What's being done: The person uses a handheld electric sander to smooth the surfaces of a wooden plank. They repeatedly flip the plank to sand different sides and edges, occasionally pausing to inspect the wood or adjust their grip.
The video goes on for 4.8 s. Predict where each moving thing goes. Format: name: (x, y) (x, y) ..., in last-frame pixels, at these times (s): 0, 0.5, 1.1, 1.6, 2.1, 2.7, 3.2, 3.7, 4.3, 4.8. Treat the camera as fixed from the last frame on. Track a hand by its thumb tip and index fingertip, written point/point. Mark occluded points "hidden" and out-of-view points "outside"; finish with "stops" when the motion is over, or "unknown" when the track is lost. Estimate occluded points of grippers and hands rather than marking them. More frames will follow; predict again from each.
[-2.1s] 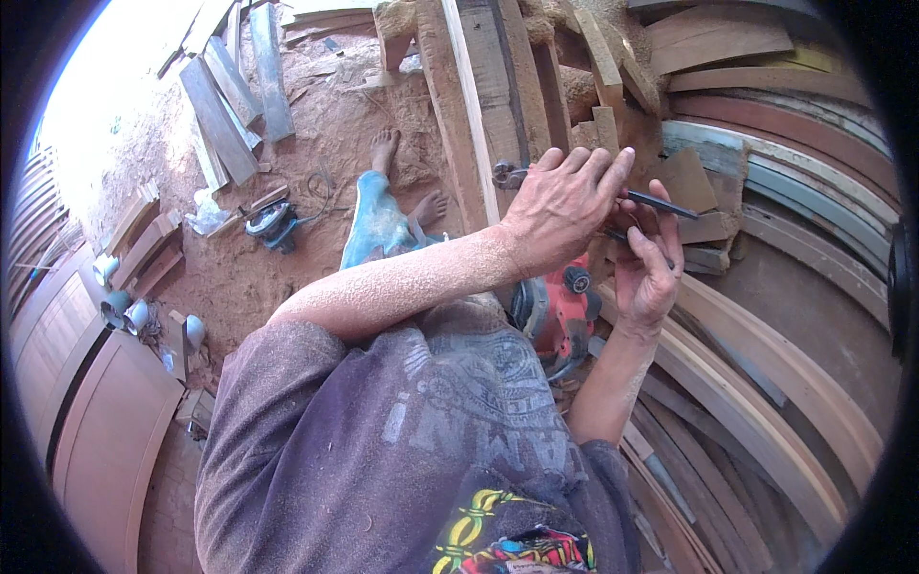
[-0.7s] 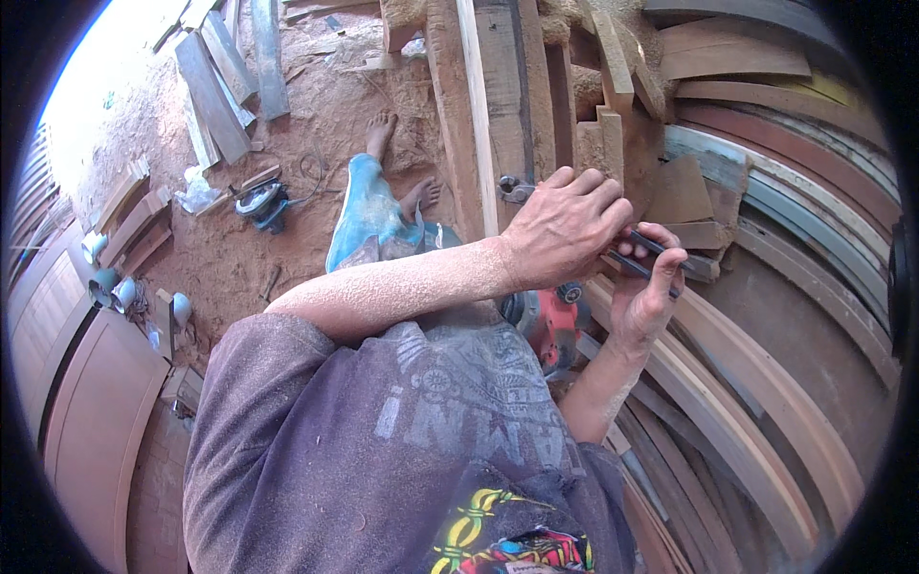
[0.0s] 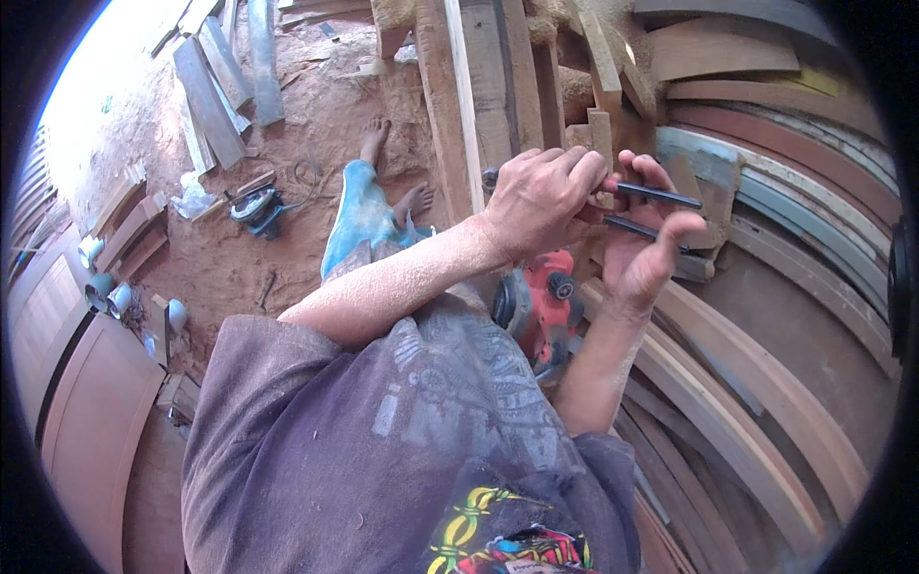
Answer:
red-handled pincers: (606, 201) (607, 173) (611, 270) (618, 234) (622, 209) (612, 205) (611, 169) (628, 227) (626, 206) (622, 198)
left hand: (589, 208)/(591, 177) (605, 181)/(595, 151) (595, 270)/(603, 241) (594, 234)/(604, 210) (597, 218)/(612, 178) (591, 209)/(598, 182) (598, 184)/(593, 158) (608, 226)/(611, 208) (605, 215)/(610, 185) (607, 205)/(604, 179)
right hand: (706, 220)/(648, 162) (730, 124)/(673, 161) (702, 278)/(657, 250) (681, 254)/(649, 214) (667, 220)/(659, 179) (707, 208)/(666, 163) (728, 125)/(673, 161) (731, 241)/(672, 210) (710, 236)/(674, 174) (726, 216)/(676, 151)

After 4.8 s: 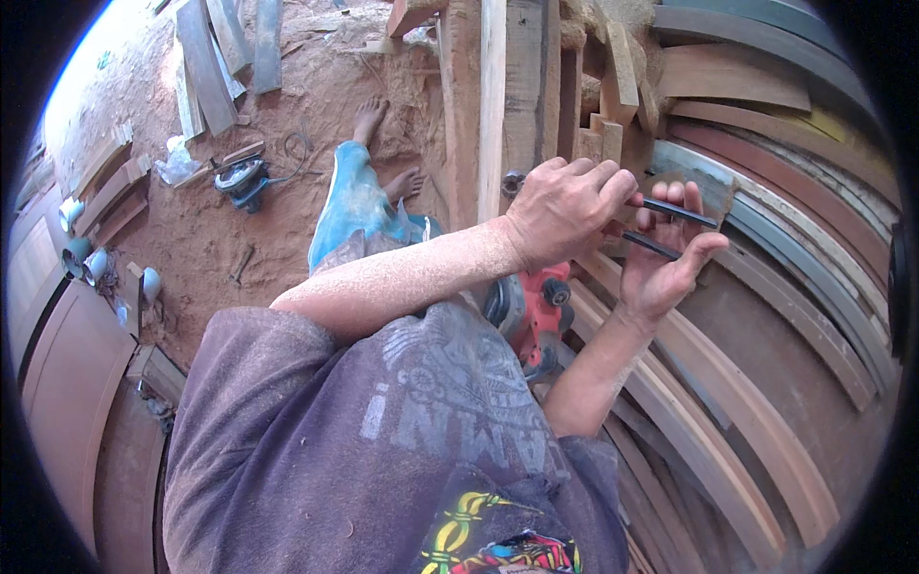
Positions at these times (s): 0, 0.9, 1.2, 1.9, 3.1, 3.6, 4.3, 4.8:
red-handled pincers: (632, 218) (624, 212) (599, 264) (641, 255) (633, 225) (633, 192) (516, 269) (461, 271)
left hand: (615, 221)/(617, 197) (616, 213)/(610, 195) (590, 251)/(592, 240) (614, 259)/(641, 227) (620, 220)/(619, 201) (622, 196)/(618, 172) (495, 343)/(520, 340) (456, 242)/(451, 234)
right hand: (729, 251)/(689, 180) (757, 251)/(681, 232) (679, 298)/(638, 296) (702, 306)/(679, 226) (744, 260)/(690, 238) (763, 190)/(697, 198) (490, 363)/(477, 355) (421, 309)/(399, 274)

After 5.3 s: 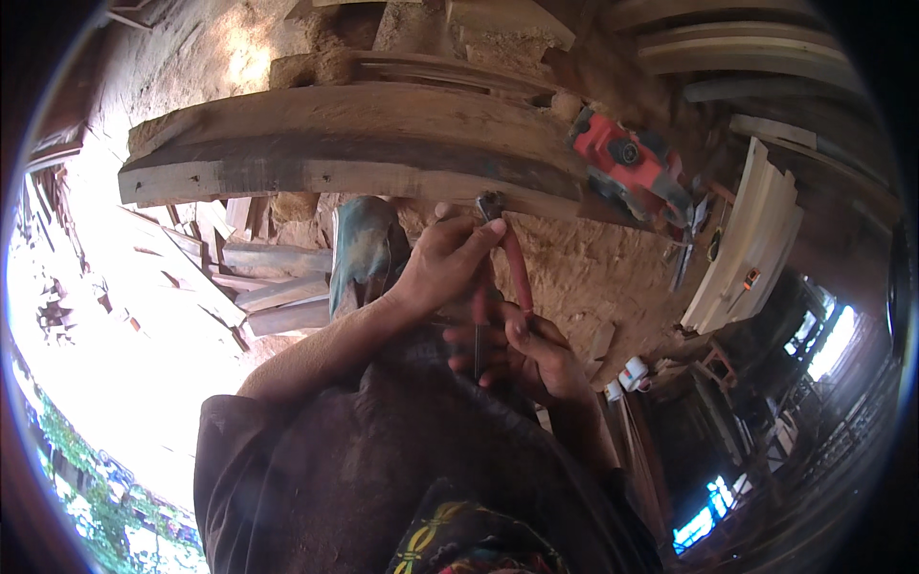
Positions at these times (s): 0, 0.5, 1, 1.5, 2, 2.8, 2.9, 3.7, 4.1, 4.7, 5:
red-handled pincers: (500, 265) (504, 265) (512, 265) (504, 267) (501, 263) (501, 231) (505, 232) (556, 267) (575, 239) (631, 198) (617, 169)
left hand: (497, 222)/(491, 245) (498, 213)/(493, 251) (452, 214)/(440, 222) (500, 209)/(514, 257) (501, 203)/(518, 252) (513, 216)/(526, 249) (517, 219)/(532, 252) (490, 197)/(479, 190) (479, 189)/(462, 178) (612, 189)/(614, 145) (615, 177)/(608, 150)
right hand: (517, 311)/(475, 299) (546, 276)/(474, 307) (543, 290)/(498, 323) (545, 283)/(484, 291) (539, 271)/(466, 310) (551, 278)/(537, 320) (555, 280)/(541, 320) (559, 303)/(547, 311) (613, 275)/(591, 252) (681, 237)/(628, 171) (667, 204)/(631, 146)

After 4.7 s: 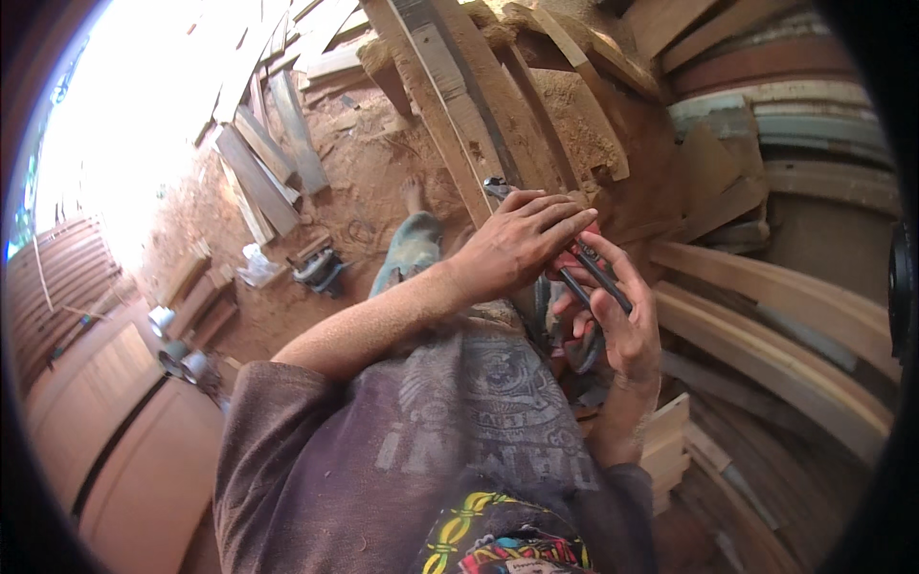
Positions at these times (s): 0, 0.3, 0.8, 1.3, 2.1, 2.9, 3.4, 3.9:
red-handled pincers: (572, 258) (581, 224) (618, 176) (598, 119) (589, 124) (571, 110) (604, 149) (596, 131)
left hand: (558, 260)/(593, 214) (572, 240)/(587, 210) (592, 186)/(597, 146) (586, 156)/(568, 83) (584, 132)/(565, 116) (577, 123)/(555, 103) (594, 162)/(580, 133) (586, 142)/(570, 120)
right hand: (597, 292)/(588, 234) (605, 258)/(606, 221) (686, 174)/(665, 132) (643, 118)/(639, 83) (695, 52)/(640, 90) (665, 27)/(621, 73) (702, 124)/(636, 108) (716, 104)/(623, 63)

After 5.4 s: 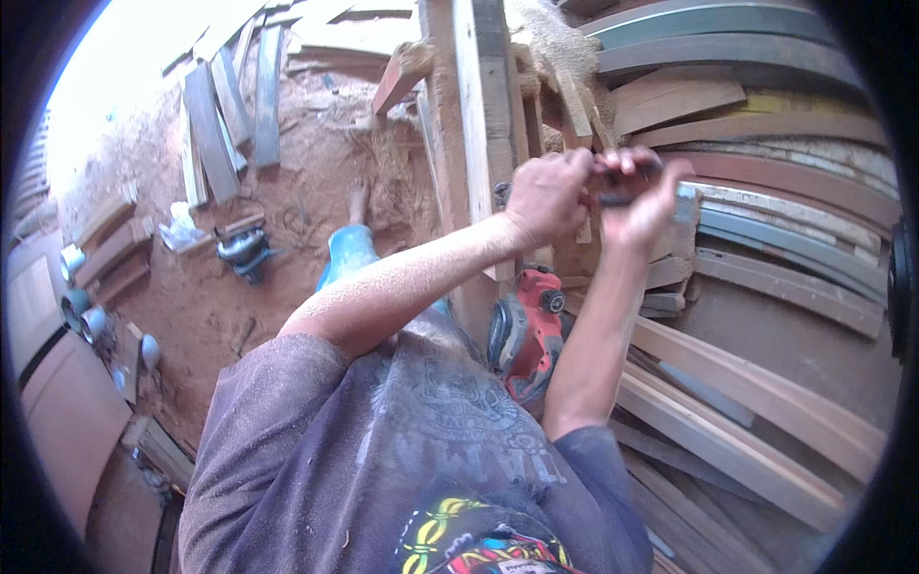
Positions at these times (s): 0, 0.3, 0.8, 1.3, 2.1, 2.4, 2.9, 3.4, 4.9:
red-handled pincers: (599, 184) (620, 253) (612, 238) (593, 201) (568, 200) (556, 178) (641, 229) (603, 277) (512, 466)
left hand: (583, 197)/(581, 171) (597, 252)/(603, 231) (588, 234)/(596, 207) (582, 192)/(573, 167) (484, 144)/(480, 136) (448, 208)/(446, 205) (511, 217)/(516, 209) (532, 252)/(533, 263) (469, 282)/(469, 274)
right hand: (693, 164)/(633, 155) (706, 272)/(659, 217) (698, 244)/(661, 184) (693, 134)/(627, 155) (706, 169)/(627, 133) (654, 88)/(597, 105) (764, 253)/(734, 236) (718, 336)/(700, 292) (471, 477)/(466, 479)

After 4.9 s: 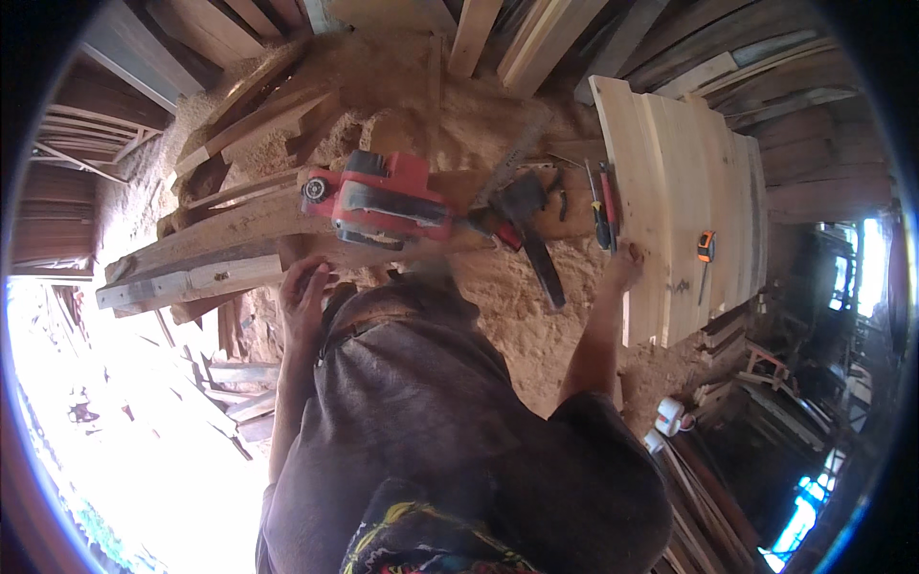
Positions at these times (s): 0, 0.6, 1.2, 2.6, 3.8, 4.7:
weathered wooden plank: (194, 283) (194, 283) (194, 283) (131, 278) (175, 279) (209, 243)
red electric planer: (376, 201) (376, 201) (376, 201) (376, 201) (372, 204) (273, 286)
left hand: (322, 267)/(322, 260) (328, 292)/(332, 290) (325, 330)/(327, 326) (138, 333)/(155, 275) (247, 264)/(233, 270) (337, 263)/(285, 266)
right hand: (629, 238)/(633, 243) (536, 253)/(553, 255) (541, 329)/(558, 330) (183, 289)/(138, 235) (370, 182)/(382, 200) (276, 261)/(313, 267)

